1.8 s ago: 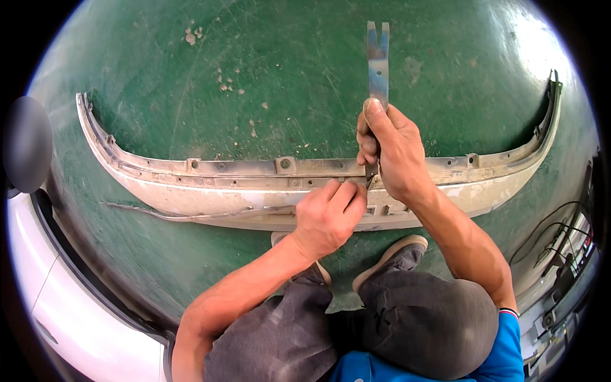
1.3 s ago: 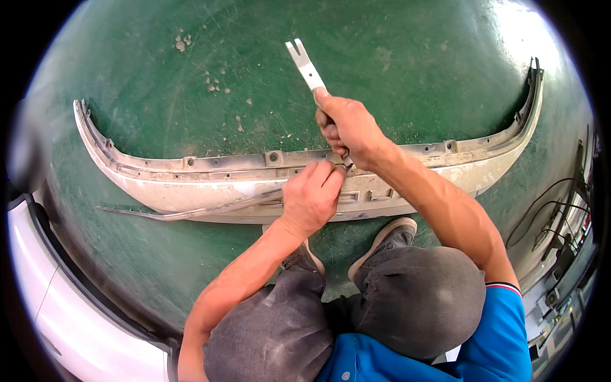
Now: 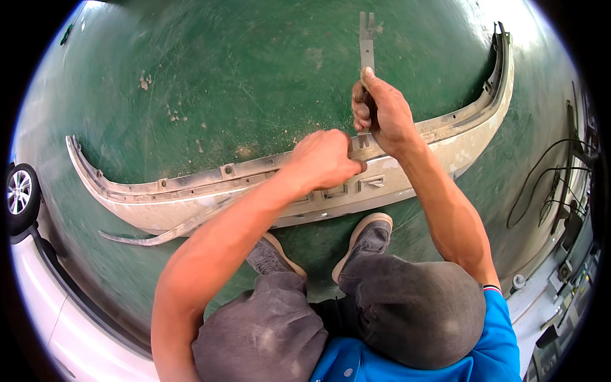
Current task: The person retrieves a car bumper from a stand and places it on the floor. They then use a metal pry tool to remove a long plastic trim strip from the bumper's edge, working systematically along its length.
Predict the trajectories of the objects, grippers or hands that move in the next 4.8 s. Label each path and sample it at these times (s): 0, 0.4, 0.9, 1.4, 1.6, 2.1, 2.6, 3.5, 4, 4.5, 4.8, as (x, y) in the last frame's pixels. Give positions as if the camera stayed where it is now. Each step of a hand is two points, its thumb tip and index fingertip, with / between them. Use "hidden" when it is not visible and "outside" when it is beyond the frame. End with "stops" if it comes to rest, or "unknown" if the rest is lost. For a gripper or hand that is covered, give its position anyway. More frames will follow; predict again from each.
metal forked pry tool: (368, 76) (361, 79) (339, 91) (359, 76) (381, 62) (383, 76) (374, 81) (367, 75) (369, 78) (361, 84) (354, 88)
long plastic trim strip: (282, 181) (281, 188) (285, 196) (285, 188) stops
left hand: (356, 169)/(339, 162) (354, 170)/(355, 167) (362, 164)/(358, 158) (368, 163)/(357, 154) (372, 163)/(361, 154) (370, 166)/(368, 159) (366, 164)/(365, 160) (368, 164)/(357, 156) stops
right hand: (368, 70)/(358, 97) (362, 74)/(356, 104) (334, 87)/(344, 112) (356, 66)/(360, 91) (382, 53)/(377, 82) (381, 71)/(375, 98) (371, 76)/(370, 102) (363, 66)/(362, 91) (365, 71)/(364, 96) (357, 79)/(360, 103) (352, 79)/(358, 99)

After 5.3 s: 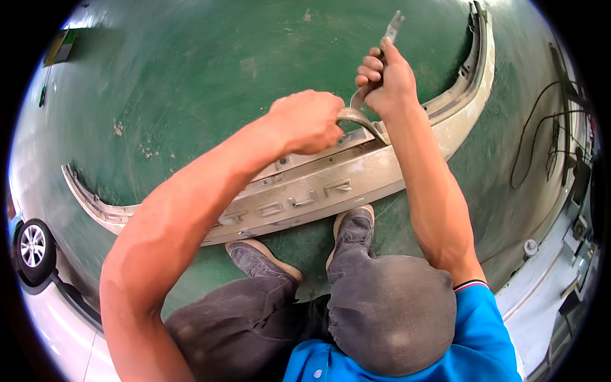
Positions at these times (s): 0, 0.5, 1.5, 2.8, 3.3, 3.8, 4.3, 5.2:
metal forked pry tool: (380, 59) (426, 49) (407, 82) (391, 67) (384, 69) (387, 73) (373, 83) (434, 71)
long plastic trim strip: (282, 129) (284, 190) (279, 209) (259, 217) (266, 212) (267, 219) (266, 223) (246, 242)
left hand: (338, 133)/(322, 124) (350, 169)/(329, 154) (381, 164)/(382, 150) (377, 146)/(369, 137) (380, 146)/(371, 138) (380, 152)/(378, 144) (380, 156)/(377, 149) (392, 138)/(382, 124)
right hand: (381, 37)/(371, 53) (433, 29)/(414, 40) (413, 72)/(396, 98) (392, 55)/(386, 74) (382, 55)/(376, 79) (387, 64)/(383, 92) (371, 77)/(377, 105) (436, 52)/(423, 70)

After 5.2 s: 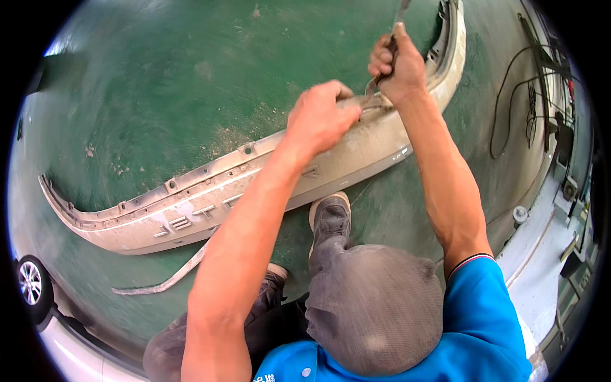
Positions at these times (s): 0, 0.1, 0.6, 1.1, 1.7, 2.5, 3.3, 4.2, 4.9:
metal forked pry tool: (393, 43) (408, 45) (435, 53) (327, 106) (275, 89) (245, 110) (231, 131) (233, 120) (243, 120)
long plastic trim strip: (216, 234) (236, 207) (228, 194) (205, 201) (188, 224) (184, 226) (183, 234) stops
dusty white car bumper: (217, 197) (217, 197) (211, 197) (146, 230) stops
left hand: (356, 111)/(346, 101) (363, 104)/(347, 93) (329, 150)/(311, 140) (215, 215)/(203, 198) (269, 174)/(261, 169) (269, 181)/(266, 174) (270, 187)/(263, 180) (267, 188)/(263, 182) (266, 187)/(259, 180)
right hand: (393, 25)/(382, 43) (416, 29)/(402, 42) (448, 40)/(435, 43) (324, 106)/(339, 113) (275, 77)/(263, 102) (238, 105)/(243, 127) (225, 129)/(238, 145) (227, 118)/(237, 138) (235, 115)/(241, 132)

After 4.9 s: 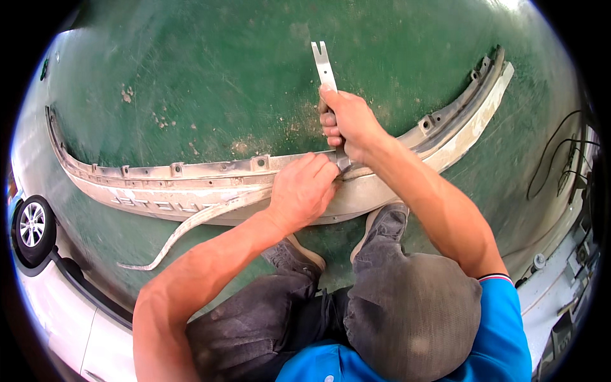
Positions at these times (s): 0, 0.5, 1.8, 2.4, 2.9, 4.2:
metal forked pry tool: (331, 97) (340, 91) (338, 90) (336, 96) (342, 106) (438, 82)
long plastic trim strip: (205, 214) (208, 213) (240, 166) (277, 176) (320, 169) (250, 218)
left hand: (332, 186)/(331, 176) (334, 185)/(334, 174) (334, 171)/(330, 160) (340, 163)/(330, 159) (345, 161)/(329, 157) (402, 161)/(392, 153)
right hand: (324, 87)/(324, 111) (333, 85)/(332, 115) (329, 78)/(326, 96) (328, 76)/(327, 91) (335, 83)/(337, 105) (443, 69)/(415, 75)

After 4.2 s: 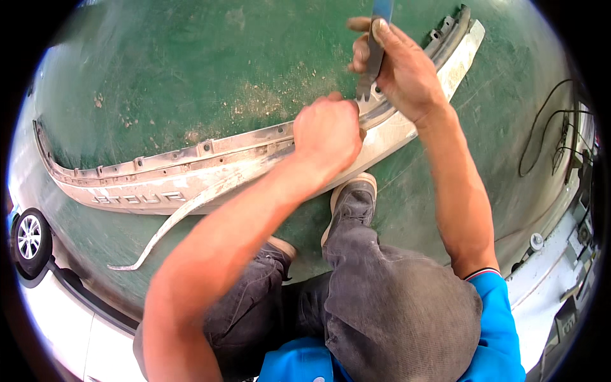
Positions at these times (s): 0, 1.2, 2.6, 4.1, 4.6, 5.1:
metal forked pry tool: (378, 34) (324, 66) (374, 54) (477, 17) (483, 41) (452, 56)
long plastic trim strip: (199, 201) (201, 204) (197, 211) (212, 198) (259, 164) (157, 211)
dusty white car bumper: (138, 188) (138, 188) (138, 188) (138, 188) (135, 187) (89, 183)
left hand: (356, 130)/(345, 122) (363, 140)/(358, 132) (371, 149)/(370, 146) (363, 132)/(355, 107) (353, 140)/(344, 124) (273, 146)/(272, 138)
right hand: (381, 18)/(351, 32) (327, 58)/(341, 90) (374, 45)/(369, 78) (483, 8)/(467, 15) (471, 33)/(477, 44) (455, 71)/(459, 63)

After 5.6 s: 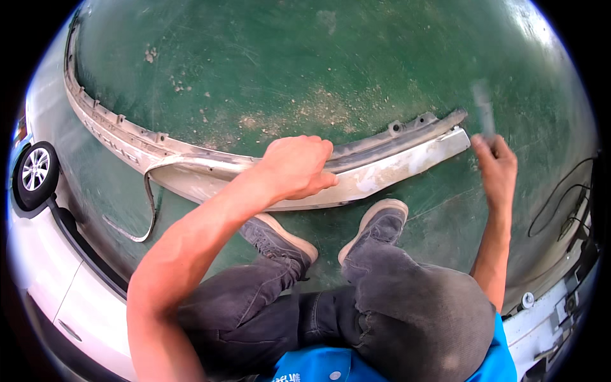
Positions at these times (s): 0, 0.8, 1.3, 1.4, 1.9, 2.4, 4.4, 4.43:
metal forked pry tool: (489, 136) (341, 101) (305, 111) (300, 124) (317, 130) (357, 110) (396, 110) (398, 105)
long plastic trim strip: (172, 159) (168, 174) (168, 175) (168, 176) (183, 188) (187, 190) (206, 192) (207, 191)
left hand: (329, 178)/(317, 160) (331, 189)/(335, 179) (331, 185)/(328, 173) (333, 187)/(330, 172) (334, 202)/(330, 194) (340, 199)/(337, 189) (346, 187)/(344, 173) (347, 188)/(345, 175)
right hand: (477, 137)/(479, 149) (337, 96)/(326, 120) (301, 113)/(308, 138) (300, 123)/(309, 148) (314, 122)/(319, 148) (362, 101)/(346, 135) (408, 89)/(388, 115) (412, 84)/(392, 109)

